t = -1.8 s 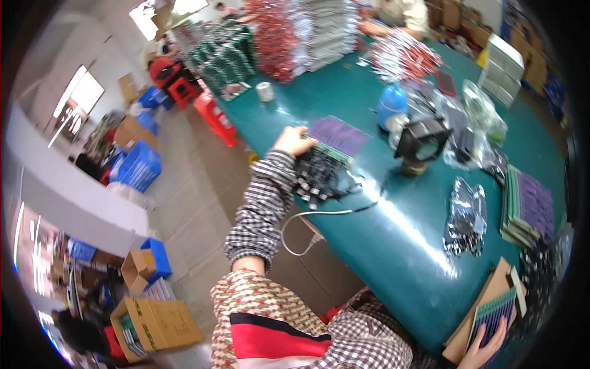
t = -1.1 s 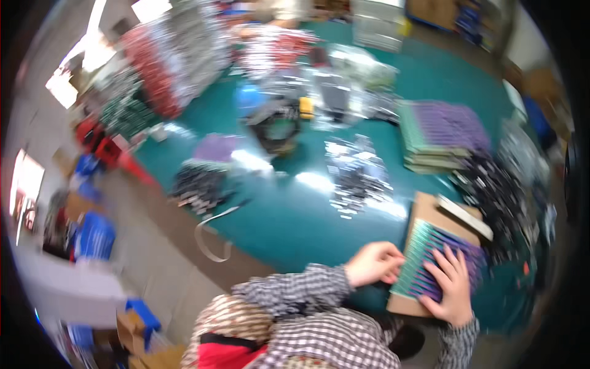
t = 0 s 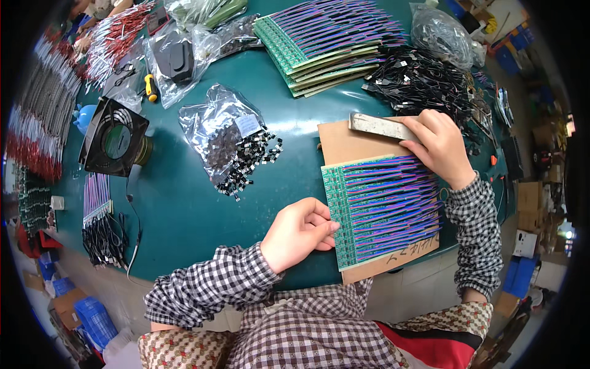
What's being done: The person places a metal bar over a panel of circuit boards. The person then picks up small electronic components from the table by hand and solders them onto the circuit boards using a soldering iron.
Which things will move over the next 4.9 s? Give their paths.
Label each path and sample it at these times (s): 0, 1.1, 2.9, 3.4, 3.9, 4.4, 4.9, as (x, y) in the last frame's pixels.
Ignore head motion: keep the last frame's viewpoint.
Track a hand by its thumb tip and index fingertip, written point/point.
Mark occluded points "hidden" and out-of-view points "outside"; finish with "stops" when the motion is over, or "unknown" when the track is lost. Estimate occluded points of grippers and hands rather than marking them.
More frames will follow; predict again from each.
metal bar: (387, 128) (373, 199) stops
green soldering gun: hidden hidden hidden (545, 270) (475, 233) (432, 197) (425, 210)
small black electronic component: hidden hidden hidden hidden hidden (339, 205) (373, 239)
left hand: (334, 225)/(331, 219) (336, 223)/(333, 219) (197, 128)/(181, 121) (254, 155)/(257, 143) (274, 141)/(272, 138) (328, 202)/(328, 195) (358, 247)/(365, 236)
right hand: (414, 142)/(412, 119) (370, 214)/(386, 204) unknown

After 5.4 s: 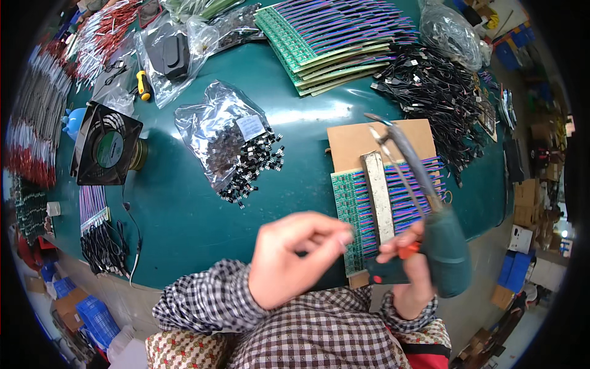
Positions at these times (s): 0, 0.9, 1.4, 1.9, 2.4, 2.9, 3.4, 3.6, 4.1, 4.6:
green soldering gun: (442, 235) (414, 269) (414, 264) (414, 263) (414, 263) (414, 263) (411, 262) (411, 262) (410, 267) (418, 265)
small black electronic component: (350, 236) (334, 184) stops
left hand: (342, 239)/(344, 230) (328, 185)/(329, 186) (327, 185)/(328, 187) unknown
right hand: (412, 255)/(408, 226) (394, 291)/(389, 270) (389, 286)/(385, 277) (390, 284)/(386, 277) (392, 282)/(387, 277) (391, 283)/(386, 276) (384, 284)/(384, 276) (382, 282)/(381, 275) (380, 286)/(380, 274) (395, 283)/(394, 260)

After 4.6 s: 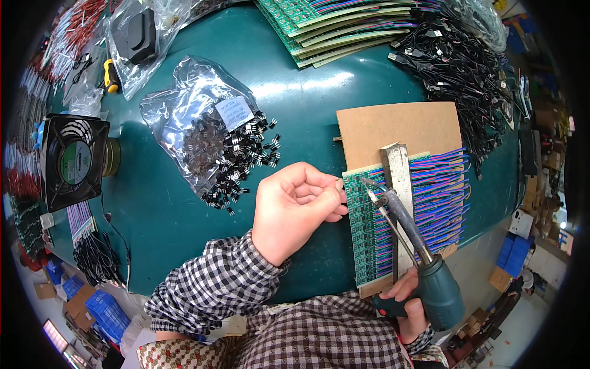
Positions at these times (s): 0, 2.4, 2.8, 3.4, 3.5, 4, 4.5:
green soldering gun: (435, 279) (426, 275) (435, 275) (473, 267) (477, 257) (460, 198) (474, 240)
right hand: (410, 301)/(409, 267) (394, 299)/(397, 265) (409, 300)/(401, 271) (466, 286)/(449, 262) (464, 270)/(446, 255) (467, 249)/(448, 232) (463, 259)/(448, 231)

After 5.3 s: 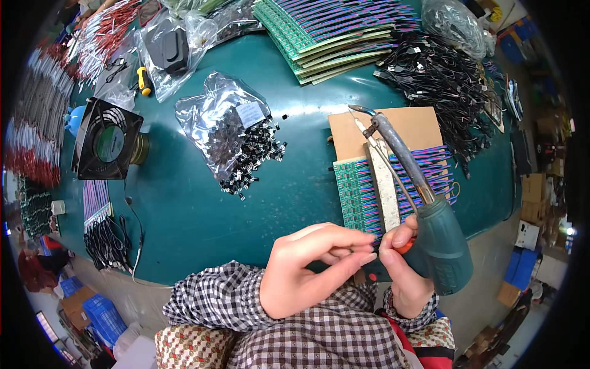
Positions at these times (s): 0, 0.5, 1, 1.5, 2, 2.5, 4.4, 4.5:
green soldering gun: (439, 229) (446, 232) (430, 262) (417, 267) (415, 265) (414, 268) (417, 265) (421, 265)
small black electronic component: (376, 246) (345, 213) (335, 176) (335, 176) hidden hidden hidden hidden
left hand: (361, 258)/(368, 239) (340, 220)/(335, 213) (330, 180)/(331, 182) (331, 182)/(332, 184) unknown
right hand: (381, 258)/(405, 214) (420, 256)/(413, 223) (413, 289)/(399, 265) (384, 292)/(392, 270) (378, 291)/(389, 270) (385, 292)/(389, 267) (393, 286)/(386, 280) (397, 286)/(387, 283)

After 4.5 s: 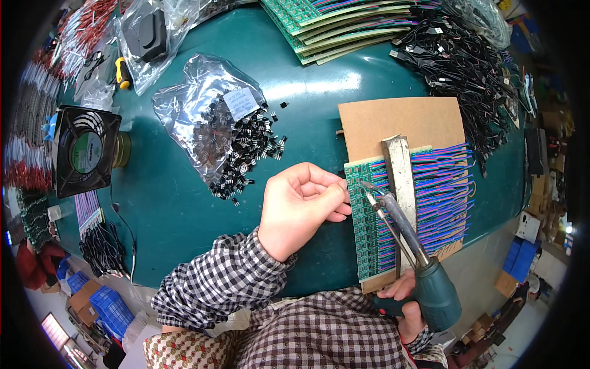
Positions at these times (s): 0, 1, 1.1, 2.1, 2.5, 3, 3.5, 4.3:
green soldering gun: (433, 280) (443, 277) (443, 276) (444, 273) (453, 272) (463, 274) (456, 257) (464, 277)
small black electronic component: hidden hidden hidden hidden hidden (315, 126) (398, 275) (349, 209)
right hand: (407, 304)/(396, 294) (425, 302)/(405, 292) (424, 301)/(404, 291) (425, 300)/(404, 290) (436, 297)/(416, 275) (447, 306)/(430, 271) (396, 278)/(419, 258) (444, 306)/(433, 256)

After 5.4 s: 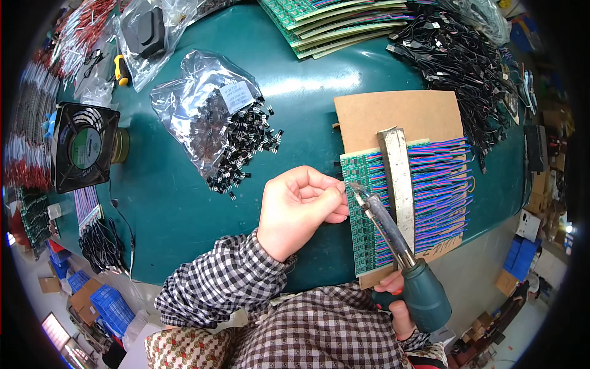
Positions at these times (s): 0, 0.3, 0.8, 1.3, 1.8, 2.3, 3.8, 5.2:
green soldering gun: (420, 280) (420, 281) (419, 282) (418, 283) (424, 285) (426, 283) (460, 259) (427, 285)
small black electronic component: hidden hidden hidden hidden hidden hidden (396, 266) (345, 195)
left hand: (338, 185)/(337, 189) (338, 183)/(338, 188) (339, 183)/(338, 189) (337, 184)/(338, 189) (339, 184)/(338, 188) (339, 182)/(337, 187) (385, 267)/(376, 247) (338, 194)/(338, 194)

